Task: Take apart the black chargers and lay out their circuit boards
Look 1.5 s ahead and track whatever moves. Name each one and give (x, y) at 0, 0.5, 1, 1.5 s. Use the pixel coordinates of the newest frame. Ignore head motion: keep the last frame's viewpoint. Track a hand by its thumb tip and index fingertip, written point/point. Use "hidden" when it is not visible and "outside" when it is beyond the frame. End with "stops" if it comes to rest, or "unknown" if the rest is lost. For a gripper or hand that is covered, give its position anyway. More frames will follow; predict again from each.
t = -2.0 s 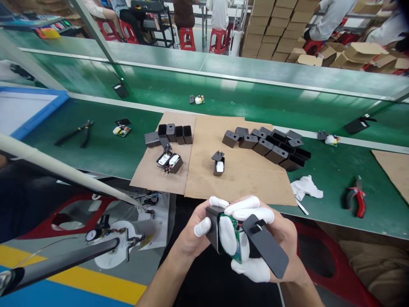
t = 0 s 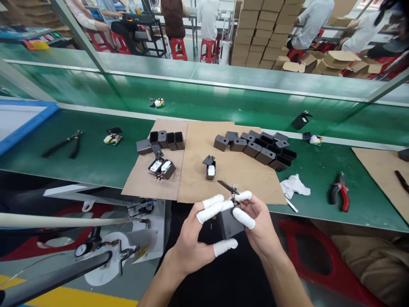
black charger shell: (230, 222) (224, 212) (229, 211) (231, 207)
left hand: (230, 246)/(220, 206) (231, 231)/(211, 206) (233, 226)/(216, 211) (234, 218)/(216, 208)
right hand: (231, 213)/(235, 200) (235, 224)/(234, 200) (238, 214)/(237, 195) (241, 207)/(240, 197)

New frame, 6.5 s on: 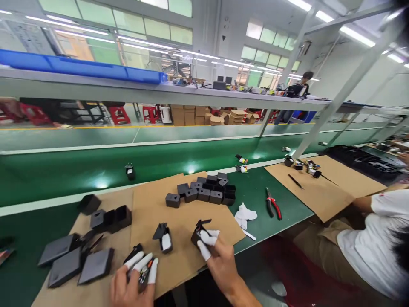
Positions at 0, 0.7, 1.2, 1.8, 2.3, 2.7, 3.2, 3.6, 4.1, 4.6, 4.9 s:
black charger shell: (200, 236) (194, 238) (190, 237) (182, 245) (182, 245) (183, 244) (184, 245) (174, 245) (172, 239) (161, 262) (156, 261)
right hand: (202, 243)/(199, 237) (227, 230)/(226, 222) (207, 245)/(201, 235) (203, 243)/(202, 232) (203, 244)/(202, 232) (203, 248)/(205, 238) (204, 247)/(202, 236) (206, 248)/(203, 239) (201, 239)/(202, 239) (214, 237)/(210, 229) (211, 234)/(207, 228)

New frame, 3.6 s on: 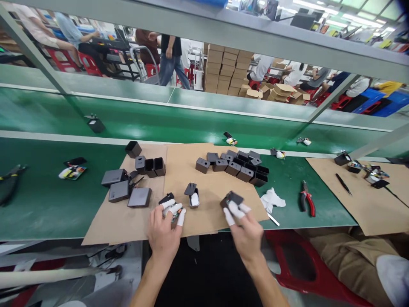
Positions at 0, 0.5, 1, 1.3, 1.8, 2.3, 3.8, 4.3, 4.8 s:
black charger shell: (231, 203) (220, 196) (226, 216) (229, 213) (215, 125) (214, 112) hidden hidden hidden
circuit board with plug cover: (231, 140) (231, 140) (231, 140) (231, 140) (231, 140) (194, 132) hidden hidden (245, 202)
circuit board with plug cover: (72, 172) (72, 172) (72, 172) (72, 172) (72, 172) (72, 172) (72, 172) (69, 178) (72, 162)
left hand: (180, 211)/(177, 211) (179, 211)/(177, 213) (179, 212)/(178, 212) (179, 212)/(178, 210) (174, 176)/(174, 174) (197, 139)/(192, 137) (205, 175)/(198, 157) (65, 163)/(47, 166) (55, 147)/(63, 148)
right hand: (231, 214)/(231, 206) (227, 205)/(226, 205) (243, 207)/(239, 199) (242, 204)/(237, 197) (223, 140)/(229, 140) (218, 131)/(222, 132) unknown

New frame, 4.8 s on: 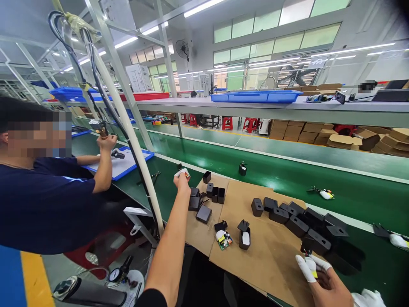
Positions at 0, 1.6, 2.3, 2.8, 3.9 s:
circuit board with plug cover: (311, 265) (309, 262) (316, 249) hidden outside
circuit board with plug cover: (183, 173) (236, 207) stops
circuit board with plug cover: (325, 194) (325, 194) (284, 174) (287, 169) (299, 264)
left hand: (184, 165)/(185, 165) (240, 214)/(240, 205) (288, 175)/(284, 172) (282, 177)/(283, 171) (289, 282)/(291, 255)
right hand: (298, 264)/(307, 263) (299, 259)/(305, 255) (297, 257)/(309, 250) unknown

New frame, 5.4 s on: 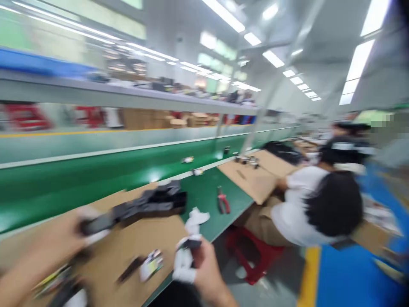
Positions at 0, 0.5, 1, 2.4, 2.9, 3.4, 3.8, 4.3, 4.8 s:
circuit board with plug cover: (185, 258) (207, 277) outside hidden hidden outside outside outside outside

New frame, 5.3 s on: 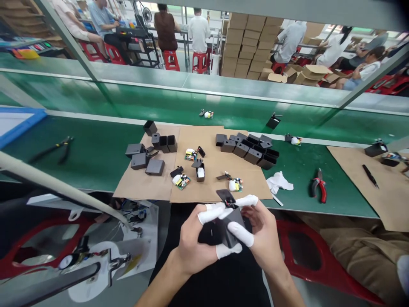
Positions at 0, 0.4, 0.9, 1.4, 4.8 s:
black charger shell: (231, 228) (213, 213) (219, 198) (258, 183) hidden
left hand: (233, 249)/(223, 212) (216, 222)/(206, 202) (226, 208)/(208, 195) (253, 197)/(264, 184) unknown
right hand: (228, 224)/(235, 207) (222, 217)/(223, 198) (233, 200)/(234, 190) (256, 193)/(260, 184) unknown

